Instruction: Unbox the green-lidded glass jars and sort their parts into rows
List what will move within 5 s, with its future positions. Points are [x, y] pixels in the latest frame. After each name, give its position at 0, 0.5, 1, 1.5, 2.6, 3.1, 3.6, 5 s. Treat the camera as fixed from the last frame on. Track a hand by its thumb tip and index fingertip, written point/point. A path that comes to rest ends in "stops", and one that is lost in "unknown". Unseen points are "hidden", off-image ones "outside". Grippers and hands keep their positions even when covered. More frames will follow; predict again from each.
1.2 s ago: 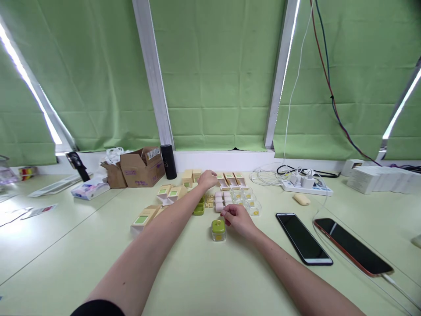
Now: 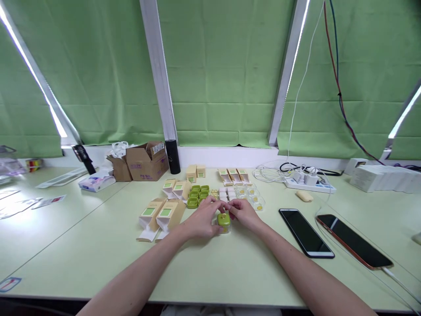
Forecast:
green jar lid: [224, 219] [220, 202] [225, 200] [229, 199] [220, 200] [219, 201] [216, 197] [204, 190]
clear glass jar: [224, 228] [222, 210] [228, 210] [229, 206] [226, 205] [224, 206] [226, 204] [256, 205]
left hand: [222, 231]/[230, 213] [222, 208]/[217, 195] [217, 198]/[221, 197] [218, 199]/[224, 196] [219, 197]/[219, 196] [217, 195]/[216, 198] [213, 192]/[211, 196] [202, 187]/[199, 191]
right hand: [224, 205]/[227, 212] [227, 201]/[225, 201] [232, 196]/[225, 201] [234, 193]/[225, 201] [225, 202]/[227, 192] [220, 211]/[225, 192] [222, 207]/[227, 191] [261, 201]/[257, 202]

